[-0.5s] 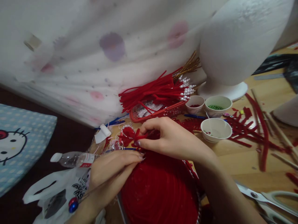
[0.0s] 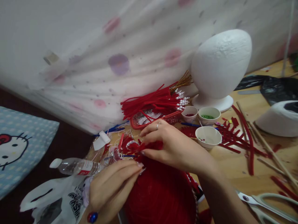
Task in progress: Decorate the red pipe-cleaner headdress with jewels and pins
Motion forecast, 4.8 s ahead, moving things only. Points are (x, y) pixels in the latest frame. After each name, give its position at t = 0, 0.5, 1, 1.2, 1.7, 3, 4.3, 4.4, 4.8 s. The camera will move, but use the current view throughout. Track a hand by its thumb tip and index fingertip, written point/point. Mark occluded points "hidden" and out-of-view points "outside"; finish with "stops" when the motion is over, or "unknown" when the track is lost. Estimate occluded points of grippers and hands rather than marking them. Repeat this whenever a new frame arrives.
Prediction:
red pipe-cleaner headdress with pearl trim: (158, 188) (155, 208) (152, 214) (151, 209) (152, 208) (150, 205) (157, 200) (156, 200) (154, 200)
left hand: (137, 172)/(142, 168) (137, 166)/(139, 168) (132, 171)/(133, 168) (130, 168)/(127, 161) (138, 159)/(137, 149) (142, 176)/(128, 145) (166, 210)/(132, 165) (165, 206)/(131, 164) (156, 223)/(119, 189)
right hand: (144, 150)/(141, 154) (153, 159)/(142, 161) (172, 167)/(157, 166) (166, 166)/(147, 157) (154, 168)/(143, 156) (145, 155)/(139, 152) (154, 158)/(145, 153) (154, 157)/(145, 151) (173, 161)/(170, 156)

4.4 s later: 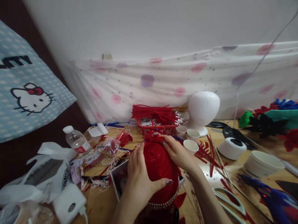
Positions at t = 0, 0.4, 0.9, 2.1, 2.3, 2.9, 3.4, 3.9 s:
red pipe-cleaner headdress with pearl trim: (157, 169) (155, 171) (157, 165) (147, 169) (144, 174) (143, 171) (147, 167) (145, 166)
left hand: (161, 175)/(143, 144) (152, 187)/(132, 157) (148, 174)/(127, 146) (139, 138)/(143, 135) (145, 136)/(148, 131) (141, 144)/(147, 136) (141, 148)/(143, 138) (135, 148)/(137, 138)
right hand: (162, 141)/(155, 138) (173, 148)/(168, 147) (183, 156)/(174, 154) (183, 220)/(172, 214) (165, 145)/(162, 139) (151, 139)/(154, 134) (158, 156)/(164, 155) (156, 157)/(162, 156)

